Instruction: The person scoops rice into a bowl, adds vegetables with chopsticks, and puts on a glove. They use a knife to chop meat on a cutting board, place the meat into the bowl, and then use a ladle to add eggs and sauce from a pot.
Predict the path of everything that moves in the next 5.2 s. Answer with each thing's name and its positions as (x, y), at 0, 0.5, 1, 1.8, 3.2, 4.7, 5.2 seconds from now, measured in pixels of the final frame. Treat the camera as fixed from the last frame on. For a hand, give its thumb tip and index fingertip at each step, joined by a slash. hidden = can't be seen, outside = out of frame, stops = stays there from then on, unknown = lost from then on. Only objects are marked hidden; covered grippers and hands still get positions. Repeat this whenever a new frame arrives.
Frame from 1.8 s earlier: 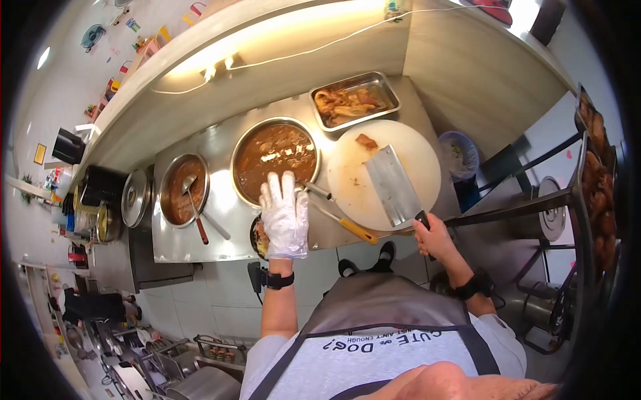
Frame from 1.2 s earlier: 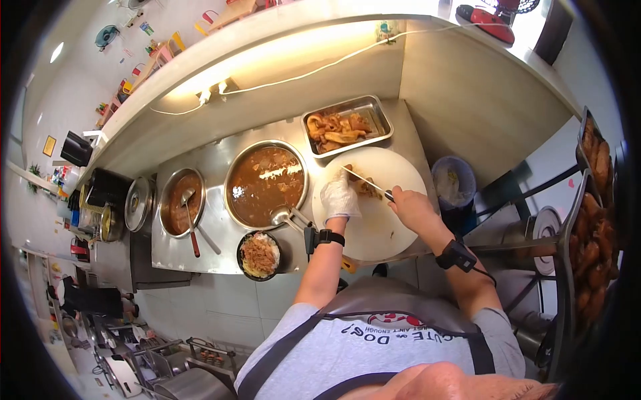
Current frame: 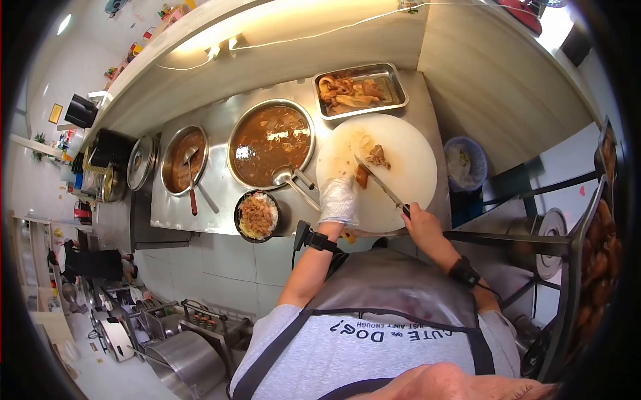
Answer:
steel cleaver with dark handle: (384, 186) (383, 183) (382, 186) (388, 176) (377, 188) (408, 163) (403, 175)
reddish-brown piece of braised meat: (362, 177) (359, 179) (358, 180) (362, 174) hidden (254, 213) (254, 213)
left hand: (354, 183)/(352, 180) (349, 189)/(349, 183) (348, 191)/(348, 185) (350, 191)/(351, 184) (363, 182)/(336, 159) (320, 226)/(312, 190) (364, 173)/(354, 155)
right hand: (403, 216)/(414, 211) (402, 216)/(412, 212) (404, 222)/(414, 217) (411, 206)/(420, 201) (375, 228)/(378, 234) (410, 204)/(420, 202) (415, 210)/(423, 208)

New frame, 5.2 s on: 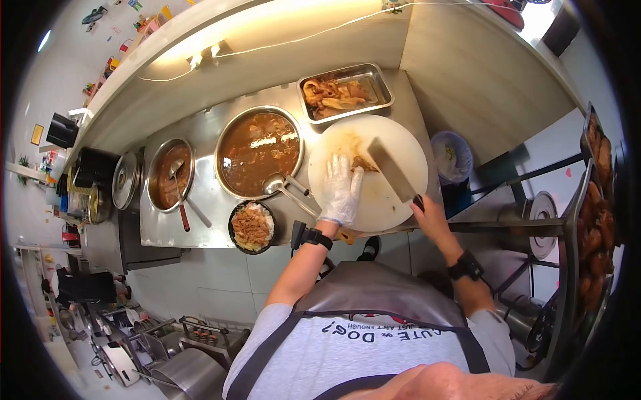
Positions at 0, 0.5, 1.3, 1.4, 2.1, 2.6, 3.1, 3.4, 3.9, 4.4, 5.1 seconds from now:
steel cleaver with dark handle: (395, 173) (397, 197) (303, 135) (301, 138) (362, 148) (396, 167) (394, 172) stops
brown meat trimmings: (362, 164) (373, 176) (254, 137) (249, 144) hidden hidden hidden hidden hidden hidden hidden
strainer ladle with red handle: (179, 194) (179, 194) (179, 194) (179, 194) (179, 194) (179, 194) (179, 194) (179, 194) (179, 194) (177, 188) (164, 186)
left hand: (358, 175)/(347, 158) (382, 174)/(375, 157) (274, 133)/(259, 126) (270, 142)/(256, 137) (252, 143)/(231, 137) (194, 167)/(216, 136) (189, 179)/(206, 145) (141, 221)/(143, 196) (124, 237)/(129, 214) (114, 197)/(116, 184) (135, 167)/(137, 160)
right hand: (411, 207)/(419, 204) (401, 224)/(402, 231) (304, 151)/(312, 155) (297, 148)/(304, 155) (369, 170)/(371, 180) (414, 198)/(419, 196) (400, 207)/(402, 192) (273, 251)/(272, 241) (186, 243)/(190, 233) (189, 214)/(192, 202) (175, 209)/(175, 211)

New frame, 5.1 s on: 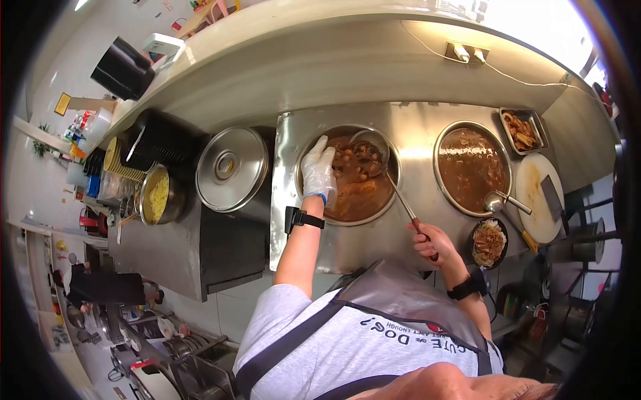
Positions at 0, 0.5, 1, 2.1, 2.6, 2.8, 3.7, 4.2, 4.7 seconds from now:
strainer ladle with red handle: (397, 190) (393, 188) (386, 187) (388, 190) (390, 186) (390, 183) (386, 185) (391, 184) (378, 199)
handful of small braised eggs: (363, 156) (357, 160) (359, 165) (355, 161) (361, 161) (358, 161) (354, 164) (349, 159) (327, 154)
left hand: (334, 149)/(328, 139) (345, 155)/(349, 144) (357, 165)/(353, 161) (355, 157)/(355, 161) (362, 162)/(363, 160) (358, 148)/(362, 150) (360, 164)/(357, 161) (355, 156)/(353, 153) (331, 151)/(332, 145)
right hand: (421, 225)/(412, 227) (427, 228)/(415, 231) (422, 231)/(410, 235) (423, 232)/(410, 235) (425, 228)/(413, 231) (426, 227)/(415, 231) (424, 229)/(413, 233) (423, 225)/(413, 229) (419, 229)/(424, 220)

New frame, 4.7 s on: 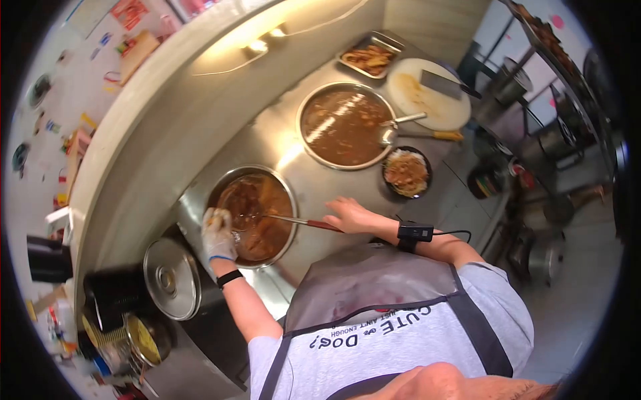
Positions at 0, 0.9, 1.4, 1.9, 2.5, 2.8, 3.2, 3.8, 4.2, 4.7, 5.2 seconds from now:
ladle with yellow handle: (420, 135) (420, 135) (420, 135) (419, 136) (404, 131) (398, 129) (394, 128) (409, 121) (432, 123) (446, 134) (443, 132)
handful of small braised eggs: (216, 219) (413, 150) stops
left hand: (216, 216)/(214, 210) (421, 153)/(428, 151) (422, 151)/(423, 151) (421, 149)/(421, 150) (419, 144)/(417, 140) (411, 150)/(403, 146) (410, 156)/(402, 151) (404, 167)/(394, 161) (399, 172)/(391, 168) (400, 178)/(390, 175) (399, 178)/(390, 174)
right hand: (328, 218)/(329, 206) (488, 176)/(481, 175) (495, 156)/(487, 156) (457, 140)/(455, 133) (441, 134)/(433, 123) (431, 124)/(423, 123) (425, 122)/(414, 118) (443, 111)/(432, 114) (464, 105)/(455, 111) (478, 118)/(468, 122) (474, 118)/(463, 122)

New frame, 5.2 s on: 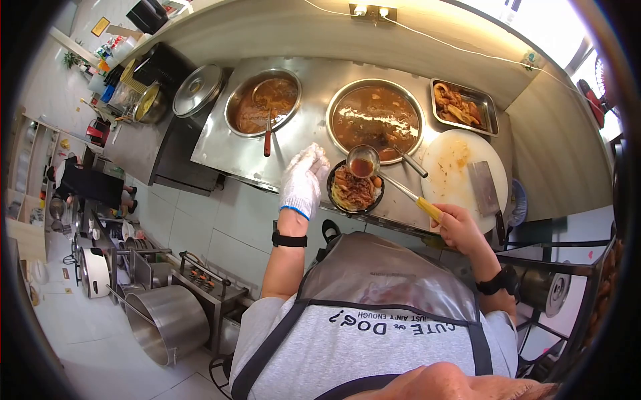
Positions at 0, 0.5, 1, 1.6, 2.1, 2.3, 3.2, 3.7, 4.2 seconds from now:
ladle with yellow handle: (400, 186) (401, 161) (392, 165) (405, 158) (416, 152) stops
left hand: (311, 153)/(313, 147) (324, 153)/(330, 148) (349, 140)/(369, 144) (412, 133)/(431, 141) (481, 184)/(471, 174) (491, 191)/(483, 181) (497, 212)/(488, 197) (497, 217)/(491, 199) (486, 238)/(481, 226)
right hand: (439, 214)/(431, 207) (425, 190)/(419, 183) (408, 196)/(407, 178) (422, 219)/(427, 215) (473, 226)/(473, 222) (484, 222)/(484, 218) (503, 219)/(479, 197) (499, 224)/(471, 204) (504, 225)/(481, 202)

